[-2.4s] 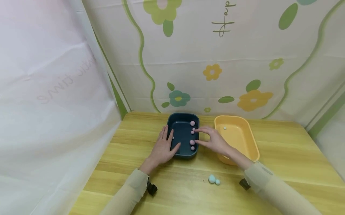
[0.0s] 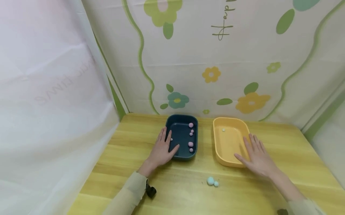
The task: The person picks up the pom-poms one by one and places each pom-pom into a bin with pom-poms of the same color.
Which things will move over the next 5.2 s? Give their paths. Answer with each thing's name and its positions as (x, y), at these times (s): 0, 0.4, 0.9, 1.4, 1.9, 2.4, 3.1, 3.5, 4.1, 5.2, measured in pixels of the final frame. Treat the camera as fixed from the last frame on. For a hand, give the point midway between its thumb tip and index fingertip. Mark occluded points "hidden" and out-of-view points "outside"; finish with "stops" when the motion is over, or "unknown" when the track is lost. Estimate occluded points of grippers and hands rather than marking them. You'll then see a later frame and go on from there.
large light blue pom-pom: (210, 181) (210, 181) (210, 181) (210, 181) (210, 181) (211, 180) (211, 180) (214, 178) (216, 169) (225, 147)
left hand: (174, 139) (177, 138) (192, 154) (203, 170) (210, 180) (212, 183) (213, 184) (214, 182) (217, 174) (226, 150)

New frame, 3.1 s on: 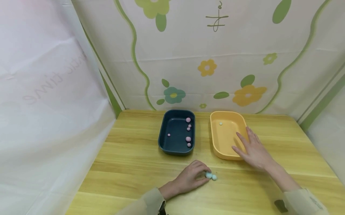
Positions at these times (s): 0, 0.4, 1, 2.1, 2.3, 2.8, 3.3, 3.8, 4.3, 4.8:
large light blue pom-pom: (209, 174) (211, 173) (214, 164) (222, 142) (223, 140) (223, 137) (225, 133) (222, 141) stops
left hand: (210, 179) (212, 177) (215, 169) (224, 145) (225, 143) (226, 139) (228, 136) (229, 144) (225, 161) (220, 172)

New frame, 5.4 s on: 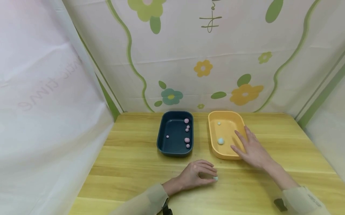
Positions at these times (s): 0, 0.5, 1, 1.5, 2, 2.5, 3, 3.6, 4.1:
small light blue pom-pom: (216, 179) (216, 179) (216, 179) (218, 173) (219, 159) (221, 147) (222, 134) stops
left hand: (217, 181) (218, 183) (218, 182) (219, 175) (220, 161) (223, 149) (224, 135) stops

